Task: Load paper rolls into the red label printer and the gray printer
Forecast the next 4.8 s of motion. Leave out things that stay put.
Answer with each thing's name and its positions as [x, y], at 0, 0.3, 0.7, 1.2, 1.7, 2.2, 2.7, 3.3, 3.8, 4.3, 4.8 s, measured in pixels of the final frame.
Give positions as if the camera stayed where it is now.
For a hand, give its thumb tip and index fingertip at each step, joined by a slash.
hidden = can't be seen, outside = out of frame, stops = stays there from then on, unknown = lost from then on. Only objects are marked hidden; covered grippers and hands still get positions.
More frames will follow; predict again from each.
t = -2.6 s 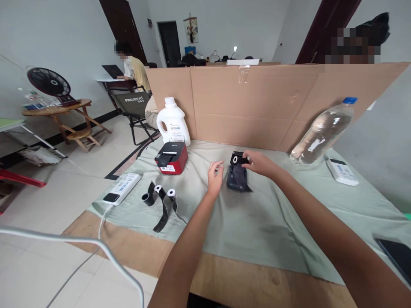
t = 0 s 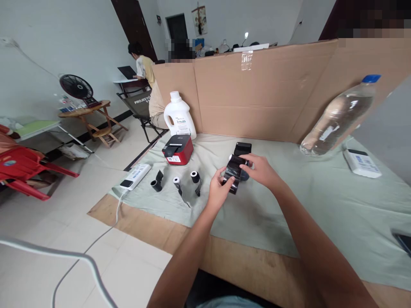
gray portable printer: [243, 159] [243, 159] [243, 159] [243, 159] [239, 170] [238, 169] [253, 163] [324, 169] [328, 174] stops
red label printer: [178, 150] [178, 150] [178, 150] [178, 150] [178, 150] [178, 150] [178, 150] [178, 150] [180, 150] [181, 150] [241, 158]
left hand: [236, 177]/[228, 168] [242, 186]/[232, 174] [243, 187]/[235, 175] [242, 187]/[235, 176] [242, 187]/[233, 174] [240, 190]/[231, 173] [244, 198]/[243, 185] [249, 206]/[248, 191] [171, 151]/[169, 145] [169, 148]/[168, 146] [230, 162]/[225, 150]
right hand: [242, 165]/[236, 160] [248, 159]/[244, 155] [246, 158]/[244, 153] [246, 159]/[245, 155] [242, 162]/[243, 156] [237, 161]/[242, 154] [247, 167]/[259, 154] [314, 174]/[339, 159] [229, 162]/[228, 156] unknown

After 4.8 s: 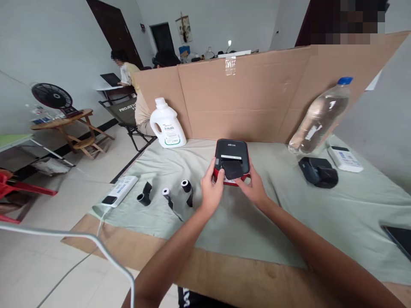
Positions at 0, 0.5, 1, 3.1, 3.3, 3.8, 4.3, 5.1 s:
red label printer: [232, 162] [234, 171] [235, 172] [235, 163] [233, 164] [234, 164] [237, 168] [237, 168]
black paper roll with white core: [167, 194] [167, 194] [167, 194] [167, 194] [167, 194] [165, 192] [210, 157] [232, 165]
black paper roll with white core: hidden hidden hidden [140, 177] [155, 184] [158, 185] stops
left hand: [221, 168]/[215, 156] [223, 178]/[218, 168] [219, 177]/[222, 171] [224, 181]/[226, 172] [220, 178]/[226, 171] [221, 178]/[226, 171] [220, 180]/[224, 172] [229, 183]/[232, 176]
right hand: [234, 176]/[242, 155] [236, 186]/[249, 165] [237, 186]/[250, 165] [130, 167]/[138, 171] [150, 186]/[154, 180] [163, 196]/[168, 193] [214, 156]/[211, 155] [236, 165]/[232, 163]

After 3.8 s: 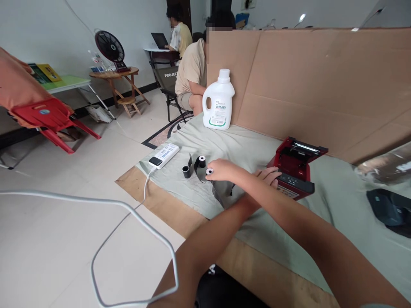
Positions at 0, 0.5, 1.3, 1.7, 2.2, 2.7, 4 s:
black paper roll with white core: [229, 174] [229, 174] [229, 174] [229, 174] [229, 174] [230, 174] [212, 178]
black paper roll with white core: [211, 173] [299, 157] [289, 170] [297, 172] hidden hidden hidden
left hand: [276, 179]/[282, 173] [276, 181]/[281, 175] [284, 188]/[289, 182] [277, 184]/[290, 186] [282, 186]/[291, 182] [235, 172]/[229, 169] [286, 167]/[282, 158]
right hand: [208, 175]/[213, 174] [304, 157]/[294, 153] [292, 171]/[286, 166] [325, 151]/[321, 152] [309, 176]/[312, 162] [309, 177]/[314, 162] [305, 178]/[309, 162]

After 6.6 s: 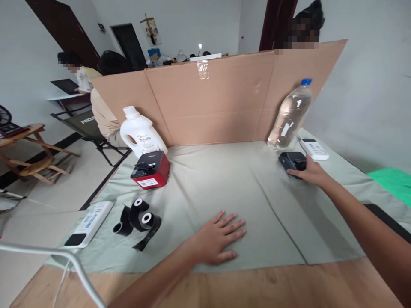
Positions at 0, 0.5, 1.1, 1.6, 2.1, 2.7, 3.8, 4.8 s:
gray portable printer: [293, 163] [250, 164] [222, 179] [224, 181] [224, 181] [223, 179] [223, 173] [223, 173]
black paper roll with white core: hidden hidden hidden hidden hidden hidden [222, 167] [164, 191]
right hand: [287, 169]/[303, 154] [243, 174]/[265, 155] [212, 173]/[229, 155] [212, 175]/[217, 166] [211, 175]/[215, 160] [223, 172]/[220, 163] [228, 169]/[225, 166] [136, 208]/[136, 203]

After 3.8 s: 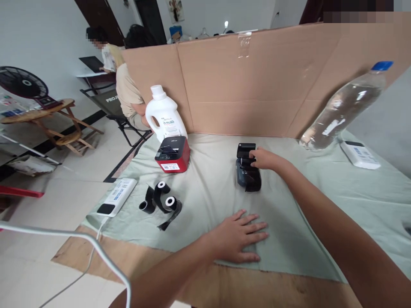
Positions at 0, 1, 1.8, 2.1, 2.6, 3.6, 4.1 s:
black paper roll with white core: [246, 161] [186, 178] stops
black paper roll with white core: [162, 188] [160, 188] [251, 164] [248, 165] [247, 166] hidden hidden
left hand: [263, 262]/[270, 235] [258, 255]/[263, 236] [249, 185]/[244, 175] [249, 176]/[242, 169] [247, 173]/[244, 178] [262, 192]/[249, 199] [261, 186]/[246, 196]
right hand: [254, 164]/[250, 160] [160, 190]/[159, 186] [258, 163]/[250, 157] [256, 166]/[248, 160] [254, 166]/[247, 157] [250, 166]/[246, 158] [251, 165]/[245, 157]

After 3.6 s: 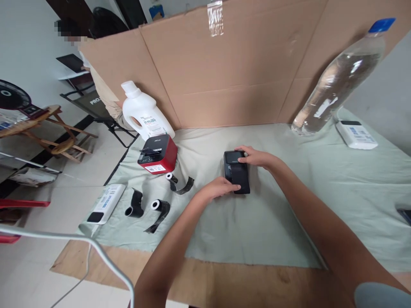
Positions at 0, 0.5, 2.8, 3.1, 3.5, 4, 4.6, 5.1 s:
gray portable printer: [236, 170] [235, 170] [331, 158] stops
red label printer: [158, 154] [158, 154] [191, 140] [235, 159] [233, 162] stops
black paper roll with white core: hidden hidden hidden hidden hidden hidden [232, 157] [225, 144]
left hand: [247, 189]/[235, 196] [245, 183]/[231, 194] [174, 144]/[179, 147] [222, 165]/[221, 156] [220, 172]/[214, 158] [214, 167]/[220, 169] [221, 178]/[225, 170] [222, 178]/[226, 168]
right hand: [238, 160]/[234, 152] [237, 160]/[233, 151] [188, 161]/[199, 122] [233, 179]/[250, 142] [232, 182]/[250, 148] [235, 180]/[249, 148] [234, 158]/[228, 160] [224, 147]/[217, 141]

